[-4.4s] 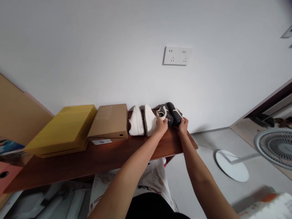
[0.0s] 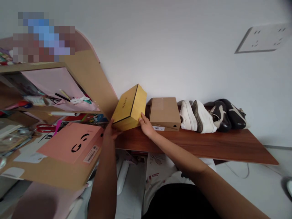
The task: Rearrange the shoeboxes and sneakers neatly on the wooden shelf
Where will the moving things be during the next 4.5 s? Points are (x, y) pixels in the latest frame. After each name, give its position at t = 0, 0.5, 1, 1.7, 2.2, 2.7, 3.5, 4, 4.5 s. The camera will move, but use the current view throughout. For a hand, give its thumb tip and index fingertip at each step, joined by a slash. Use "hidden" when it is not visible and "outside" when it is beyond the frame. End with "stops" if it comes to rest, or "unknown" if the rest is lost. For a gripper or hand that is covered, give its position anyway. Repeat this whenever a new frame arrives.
brown cardboard shoebox: (165, 113) (165, 113) (165, 113) (163, 113) (156, 110) (158, 109) (162, 107) (160, 112) (159, 113)
left hand: (115, 120)/(116, 120) (117, 118)/(114, 117) (116, 120)/(114, 119) (155, 130)/(153, 129) (150, 114)/(146, 108) (157, 117)/(153, 109) (151, 118)/(149, 119) unknown
right hand: (139, 117)/(141, 113) (135, 120)/(137, 120) (135, 125)/(138, 121) (173, 117)/(178, 111) (168, 121)/(166, 117) (167, 110)/(166, 107) (182, 115)/(177, 114) (173, 120)/(170, 122) (177, 122)/(175, 121)

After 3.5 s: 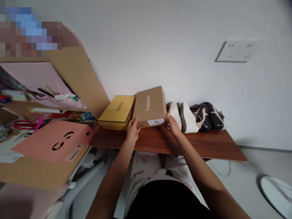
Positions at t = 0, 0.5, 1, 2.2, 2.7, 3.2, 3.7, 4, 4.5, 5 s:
brown cardboard shoebox: (150, 107) (149, 112) stops
right hand: (166, 116)/(163, 114) (159, 120)/(157, 122) (162, 122)/(162, 121) (187, 131)/(189, 127) (185, 129)/(184, 123) (184, 128)/(183, 121) (216, 125)/(218, 126) (216, 127)/(219, 123) (217, 129)/(216, 124) (216, 128)/(216, 122)

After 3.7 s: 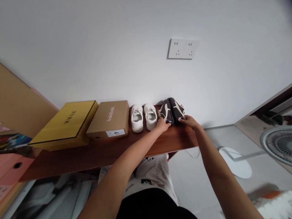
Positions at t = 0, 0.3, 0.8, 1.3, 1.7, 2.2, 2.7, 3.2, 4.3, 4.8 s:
left hand: (171, 125)/(166, 120) (174, 124)/(171, 119) (173, 125)/(174, 122) (175, 123)/(174, 117) (160, 126)/(161, 121) (72, 145)/(70, 147) (45, 140)/(43, 144) (69, 151)/(71, 149) (141, 129)/(141, 124) (138, 122)/(138, 121)
right hand: (178, 120)/(181, 120) (179, 121)/(181, 117) (180, 123)/(179, 118) (179, 122)/(178, 117) (167, 119)/(166, 116) (120, 130)/(118, 136) (115, 128)/(127, 127) (99, 138)/(100, 128) (147, 124)/(154, 118) (159, 122)/(160, 122)

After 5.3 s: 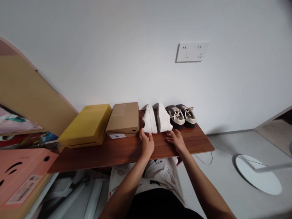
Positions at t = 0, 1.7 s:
right hand: (172, 130)/(173, 129) (173, 121)/(175, 117)

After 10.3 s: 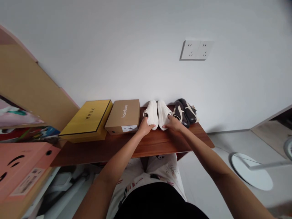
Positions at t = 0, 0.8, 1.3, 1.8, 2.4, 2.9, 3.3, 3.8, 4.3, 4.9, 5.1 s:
brown cardboard shoebox: (123, 116) (123, 116) (123, 116) (123, 116) (123, 116) (123, 116) (123, 116) (124, 117) (117, 109) (125, 117) (126, 116)
left hand: (155, 126)/(150, 121) (152, 126)/(153, 120) (163, 125)/(161, 117) (186, 127)/(180, 123) (183, 127)/(182, 120) (183, 125)/(183, 117) (142, 139)/(142, 141) (76, 132)/(77, 137) unknown

